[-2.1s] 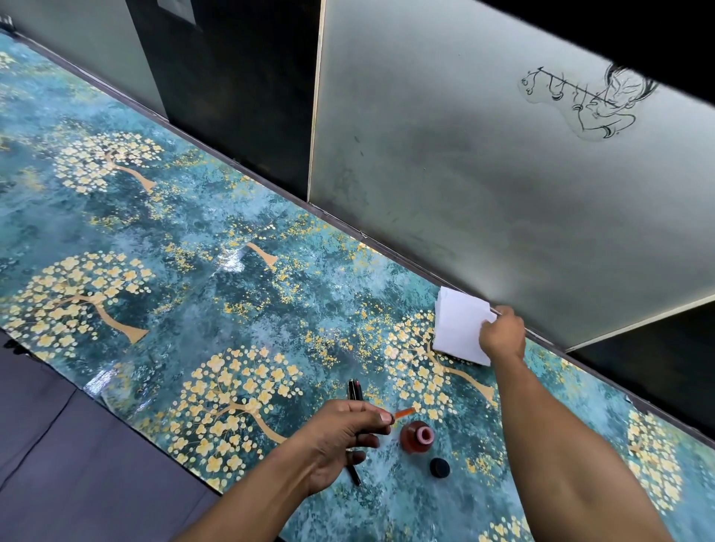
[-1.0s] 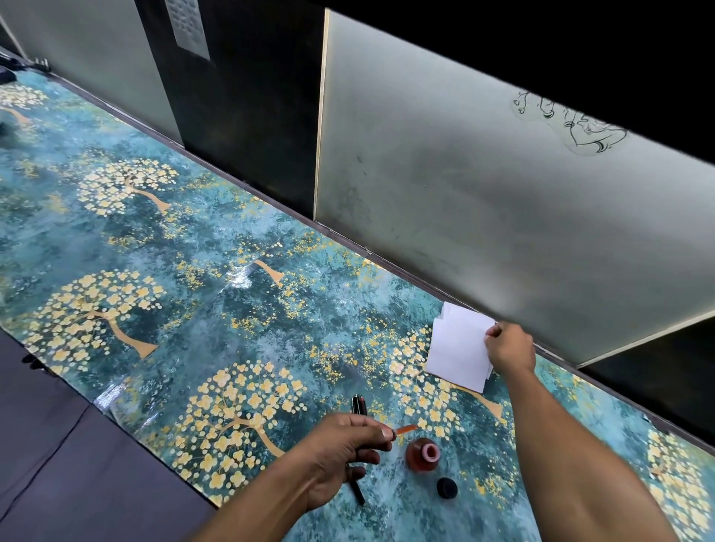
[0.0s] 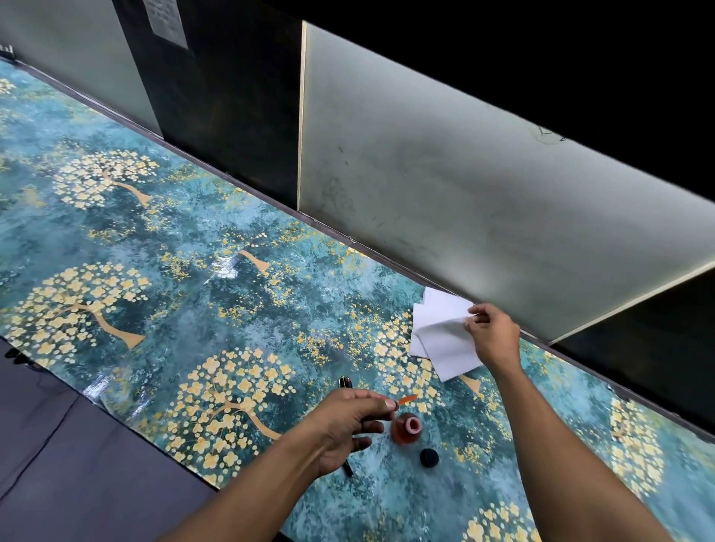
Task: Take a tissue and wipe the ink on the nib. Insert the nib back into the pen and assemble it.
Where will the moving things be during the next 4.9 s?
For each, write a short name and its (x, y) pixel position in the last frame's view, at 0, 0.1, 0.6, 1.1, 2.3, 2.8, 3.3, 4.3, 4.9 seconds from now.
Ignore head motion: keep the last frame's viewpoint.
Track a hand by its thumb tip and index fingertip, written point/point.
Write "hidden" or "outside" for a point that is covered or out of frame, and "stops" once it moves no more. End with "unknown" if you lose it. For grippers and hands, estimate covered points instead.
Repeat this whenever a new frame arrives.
white tissue sheet: (449, 348) (450, 353) (460, 348) (430, 404) (439, 445) (444, 435) (474, 422) (478, 443) (478, 443)
red ink cartridge: (403, 400) (408, 400) (412, 389) (431, 413) (436, 438) (428, 442) (392, 422) (352, 430) (304, 429)
black pen barrel: (347, 469) (347, 469) (347, 469) (347, 469) (347, 469) (347, 469) (347, 469) (347, 469) (333, 439)
left hand: (397, 408)/(395, 408) (400, 407)/(399, 408) (408, 396)/(406, 399) (417, 422)/(418, 422) (421, 440)/(423, 451) (413, 446)/(412, 450) (377, 434)/(381, 433) (350, 437)/(349, 443) (306, 435)/(309, 426)
right hand: (466, 325)/(467, 317) (464, 331)/(463, 327) (483, 346)/(482, 359) (461, 396)/(442, 397) (450, 434)/(432, 423) (462, 438)/(457, 434) (487, 441)/(489, 422) (457, 444)/(464, 436) (325, 441)/(335, 432)

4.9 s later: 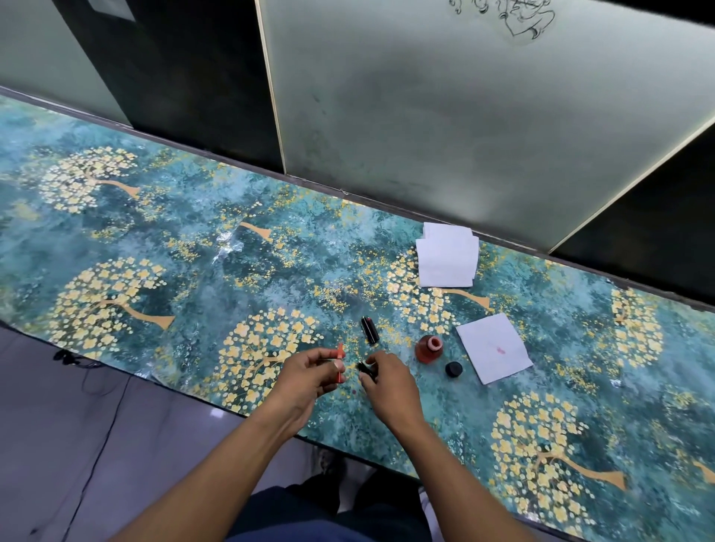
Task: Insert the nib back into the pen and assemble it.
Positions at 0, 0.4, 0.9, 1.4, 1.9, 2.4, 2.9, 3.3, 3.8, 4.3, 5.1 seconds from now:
red ink cartridge: (340, 361) (337, 351) (354, 335) (361, 332) (372, 340) (354, 343) (324, 335) (326, 333) hidden hidden hidden
black pen barrel: (365, 370) (363, 368) (373, 357) (379, 359) (384, 362) (364, 373) (316, 366) (313, 361) (344, 362) (360, 367) (372, 377)
black pen nib section: (373, 330) (373, 330) (373, 330) (373, 330) (373, 330) (373, 330) (373, 330) (369, 311) (370, 320) (380, 337) (392, 348)
left hand: (342, 365)/(343, 358) (340, 353)/(339, 350) (357, 339)/(354, 335) (365, 334)/(361, 331) (378, 353)/(376, 348) (360, 357)/(356, 353) (320, 352)/(329, 349) (318, 353)/(326, 346) (351, 347)/(357, 344) (368, 353)/(373, 349) (382, 358)/(384, 355)
right hand: (359, 371)/(367, 362) (361, 372)/(364, 366) (371, 364)/(372, 356) (377, 365)/(379, 357) (379, 365)/(380, 358) (366, 366)/(372, 358) (382, 319)/(378, 313) (372, 314)/(369, 310) (376, 313)/(375, 309) (386, 328)/(386, 327) (391, 334)/(397, 339)

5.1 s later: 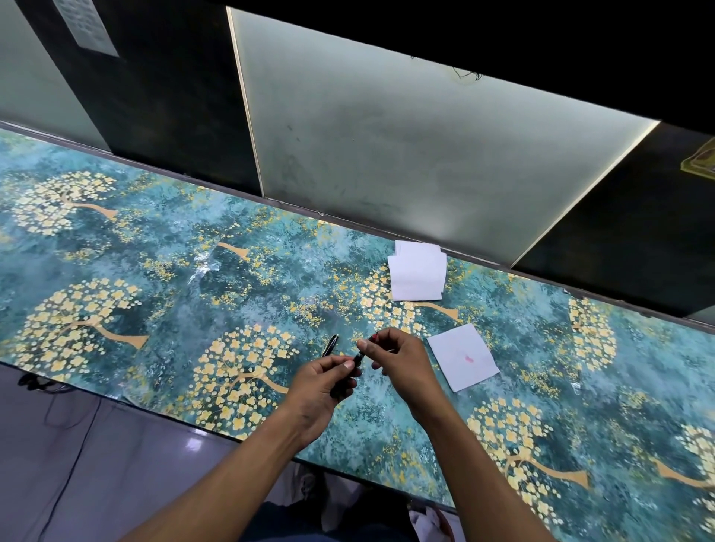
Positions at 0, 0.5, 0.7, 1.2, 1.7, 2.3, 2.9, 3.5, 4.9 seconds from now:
black pen barrel: (342, 383) (348, 373) (350, 370) (348, 369) (329, 376) (285, 391) (308, 386) (318, 381) (331, 382)
black pen nib section: (361, 355) (368, 343) (372, 338) (370, 336) (344, 338) (289, 350) (317, 343) hidden hidden
black pen cap with clip: (331, 345) (331, 345) (331, 345) (331, 345) (331, 345) (331, 343) (335, 313) (338, 319) (347, 349)
left hand: (352, 366)/(355, 364) (356, 359)/(361, 358) (358, 357)/(362, 356) (356, 355)/(361, 355) (335, 358)/(340, 357) (288, 372)/(291, 371) (312, 367)/(314, 365) (325, 363)/(326, 362) (343, 368)/(337, 372)
right hand: (360, 342)/(366, 347) (367, 340)/(368, 341) (370, 340)/(368, 339) (364, 337)/(372, 344) (339, 338)/(346, 344) (326, 339)/(339, 330) (336, 309)/(336, 308) (341, 312)/(342, 308) (431, 364)/(434, 360)

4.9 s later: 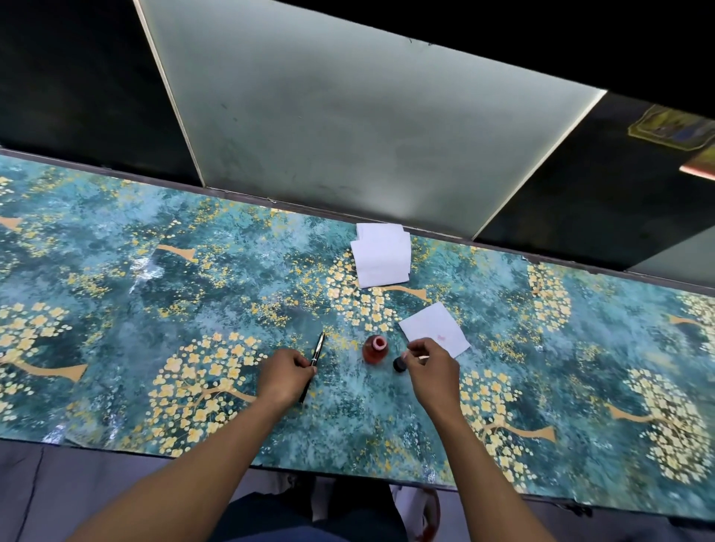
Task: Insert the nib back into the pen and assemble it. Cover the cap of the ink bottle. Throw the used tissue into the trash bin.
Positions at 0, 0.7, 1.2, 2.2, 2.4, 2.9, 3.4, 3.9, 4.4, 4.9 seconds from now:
black pen barrel: (306, 386) (307, 376) (307, 370) stops
round black ink bottle cap: (400, 364) (411, 347) (387, 339) (382, 340) stops
left hand: (317, 367)/(311, 373) (364, 359)/(358, 338) (385, 358)/(383, 340) (382, 356)/(384, 340) (382, 357)/(382, 339) (380, 357)/(383, 337) (380, 358)/(383, 337) (375, 355)/(385, 343) (384, 361)/(370, 332) (375, 376)/(358, 344)
right hand: (406, 352)/(408, 347) (405, 352)/(408, 341) (388, 347)/(381, 332) (382, 342)/(394, 339) (382, 348)/(381, 328) (383, 345)/(386, 335) (382, 344)/(383, 333) (379, 340)/(389, 334) (408, 346)/(421, 340) (435, 352)/(462, 360)

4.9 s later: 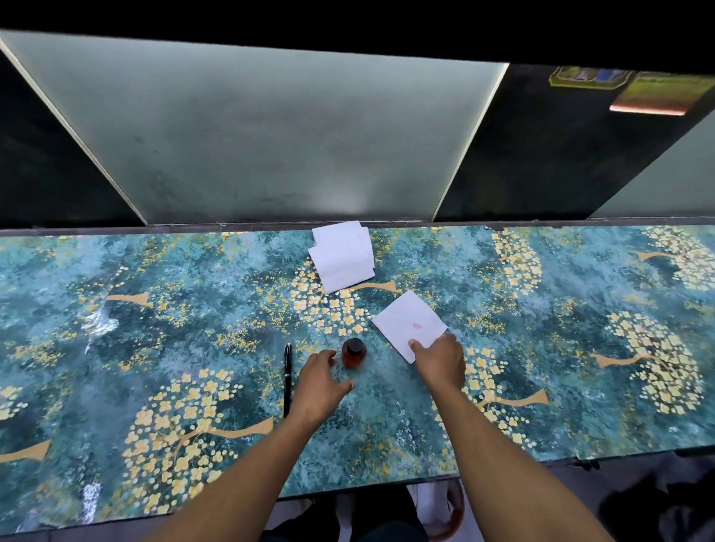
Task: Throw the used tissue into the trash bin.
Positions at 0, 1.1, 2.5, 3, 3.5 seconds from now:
white tissue sheet: (409, 325) (407, 374) outside (438, 501) (431, 495)
left hand: (355, 382)/(333, 352) (371, 415)/(351, 384) outside/(428, 510) (408, 518)/(410, 483) (387, 528)/(402, 493)
right hand: (412, 342)/(442, 344) (428, 393)/(429, 392) outside (442, 520)/(439, 507) (424, 512)/(433, 497)

